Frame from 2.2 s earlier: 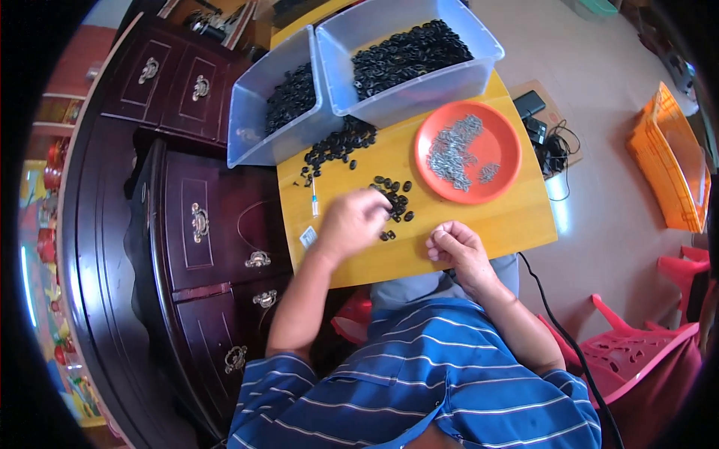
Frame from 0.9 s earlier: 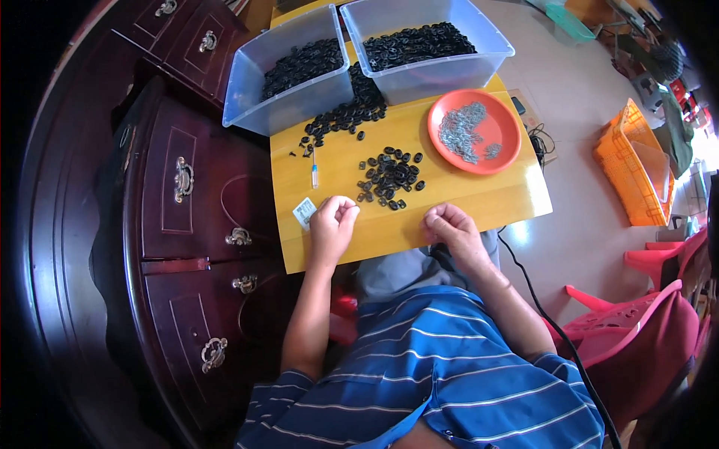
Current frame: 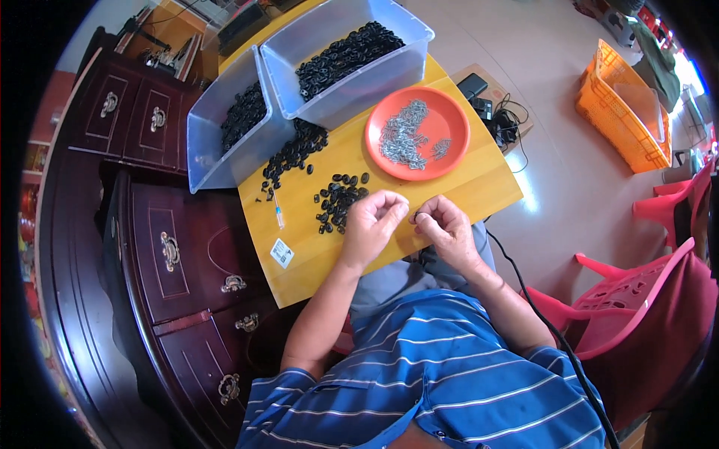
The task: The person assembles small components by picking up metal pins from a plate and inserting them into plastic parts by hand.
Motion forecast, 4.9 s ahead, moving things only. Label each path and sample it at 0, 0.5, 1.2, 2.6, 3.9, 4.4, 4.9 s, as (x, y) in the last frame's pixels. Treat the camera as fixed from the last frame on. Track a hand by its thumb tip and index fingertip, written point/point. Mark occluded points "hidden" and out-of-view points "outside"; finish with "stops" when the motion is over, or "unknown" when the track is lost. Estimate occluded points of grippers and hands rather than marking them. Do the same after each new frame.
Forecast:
small metal pin: hidden hidden hidden (417, 197) (377, 222) (377, 226) hidden
left hand: (405, 206)/(404, 211) (420, 144)/(418, 143) (433, 146)/(429, 145) (411, 189)/(411, 193) (369, 225)/(371, 228) (371, 231)/(369, 230) (363, 226)/(369, 236)
right hand: (417, 217)/(419, 220) (422, 217)/(427, 218) (422, 217)/(427, 218) (420, 198)/(413, 202) (381, 224)/(383, 227) (383, 225)/(385, 229) (381, 231)/(382, 233)

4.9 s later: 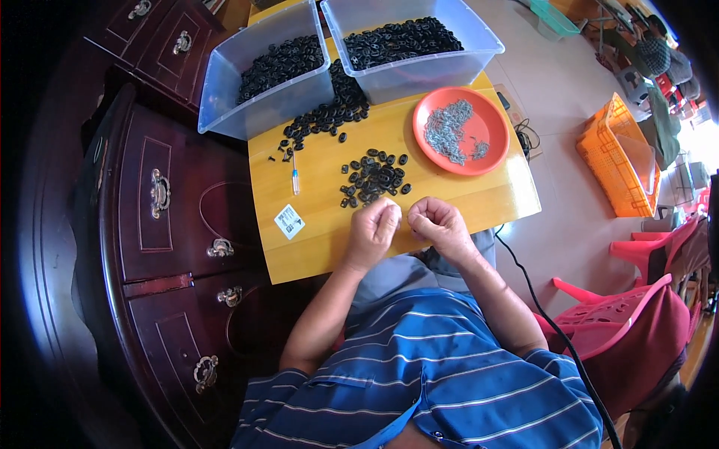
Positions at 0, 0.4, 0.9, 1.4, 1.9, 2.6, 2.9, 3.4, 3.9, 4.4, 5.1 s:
left hand: (396, 207)/(398, 219) (393, 216)/(393, 221) (393, 222)/(391, 224) (396, 224)/(395, 225) (396, 222)/(394, 225) (400, 220)/(399, 219) (399, 219)/(398, 221) (398, 219)/(397, 220) (399, 220)/(398, 221) (400, 220)/(399, 223) (379, 220)/(376, 210)
right hand: (411, 216)/(411, 219) (434, 206)/(433, 209) (424, 200)/(427, 202) (470, 156)/(471, 153) (467, 163)/(465, 164) (414, 215)/(411, 208) (412, 217)/(410, 210) (412, 219)/(410, 212) (412, 220)/(410, 214) (409, 224)/(408, 218) (415, 214)/(413, 210)

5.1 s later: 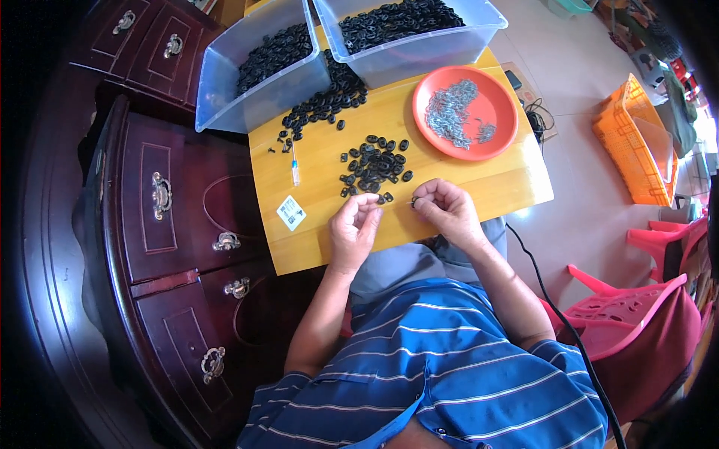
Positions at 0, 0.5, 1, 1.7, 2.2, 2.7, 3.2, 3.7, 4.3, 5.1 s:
small black plastic insert: (381, 201) (381, 200) (371, 206) hidden hidden (387, 215) hidden hidden (385, 215) (387, 215)
left hand: (381, 209)/(377, 199) (387, 208)/(383, 192) (378, 212)/(374, 202) (375, 219)/(370, 212) (373, 217)/(371, 209) (393, 224)/(391, 206) (389, 222)/(389, 215) (388, 216)/(387, 213) (392, 219)/(390, 210) (387, 218)/(390, 206)

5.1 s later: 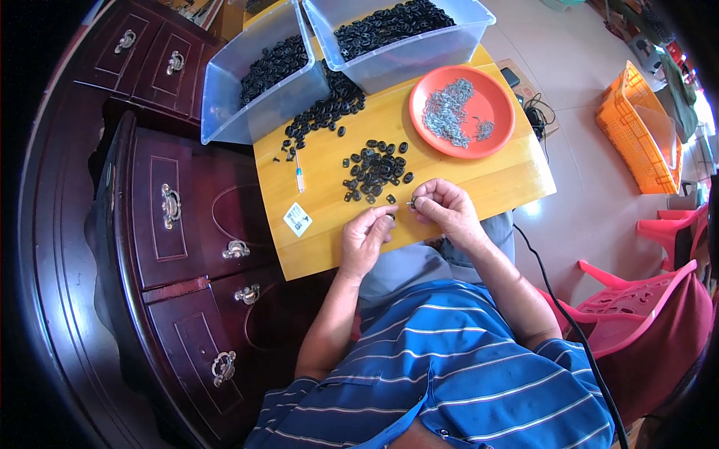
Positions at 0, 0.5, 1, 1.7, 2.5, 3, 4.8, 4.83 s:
small black plastic insert: (391, 217) (392, 221) (387, 217) (393, 217) (396, 212) (399, 206) (405, 209) (405, 209)
left hand: (391, 219)/(393, 208) (397, 225)/(394, 218) (392, 220)/(395, 212) (398, 223)/(395, 209) (401, 221)/(397, 202) (405, 215)/(401, 196) (411, 220)/(409, 202) (410, 220)/(409, 202)

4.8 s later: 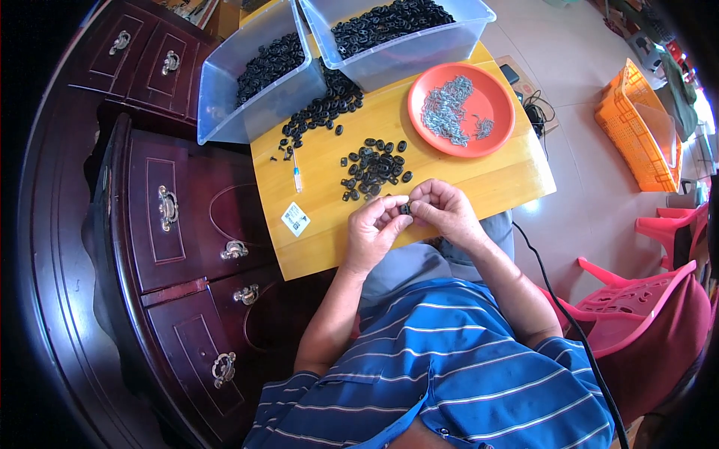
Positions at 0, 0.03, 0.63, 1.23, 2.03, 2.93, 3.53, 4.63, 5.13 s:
black oval plastic shell: (409, 208) (409, 208) (408, 210) (408, 209) (408, 208) (416, 200) (418, 196) (413, 192) hidden
small black plastic insert: (403, 209) (403, 209) (402, 210) (403, 209) (406, 208) (413, 201) (416, 197) (411, 193) hidden
left hand: (410, 220)/(408, 201) (409, 220)/(408, 201) (409, 221)/(409, 203) (409, 218)/(408, 199) (411, 218)/(416, 199) (420, 206)/(420, 185) (422, 200)/(423, 181) (422, 199)/(419, 179) (304, 122)/(308, 111)
right hand: (413, 205)/(411, 201) (413, 205)/(411, 200) (411, 208)/(410, 205) (411, 206)/(410, 203) (411, 206)/(410, 209) (425, 196)/(417, 200) (427, 188)/(420, 193) stops

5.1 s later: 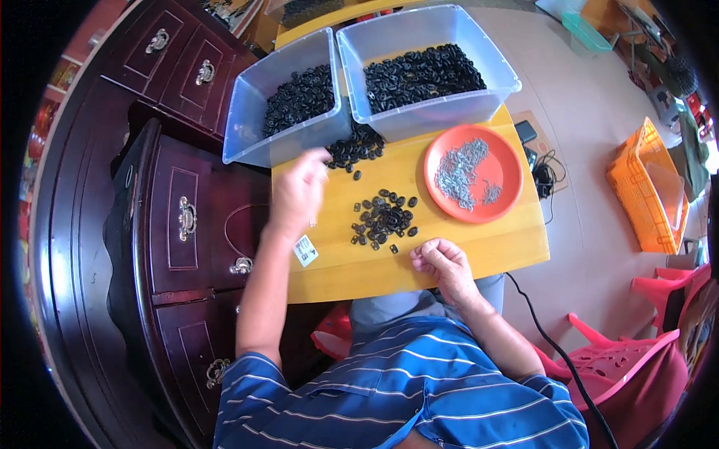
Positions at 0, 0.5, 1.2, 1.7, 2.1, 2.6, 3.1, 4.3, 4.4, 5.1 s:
left hand: (323, 168)/(327, 158) (340, 229)/(343, 229) (356, 252)/(355, 249) (352, 274)/(350, 272) (351, 268)/(349, 268) (349, 267)/(347, 266) (359, 259)/(356, 259) (354, 256)/(353, 257) (354, 256)/(353, 256) (460, 197)/(457, 196)
right hand: (427, 247)/(422, 253) (425, 249)/(419, 257) (416, 268)/(419, 263) (414, 267)/(416, 249) (413, 261)/(415, 243) (415, 261)/(414, 243) (414, 263)/(413, 246) (393, 242)/(399, 241) (391, 243)/(397, 241) (465, 237)/(466, 233)

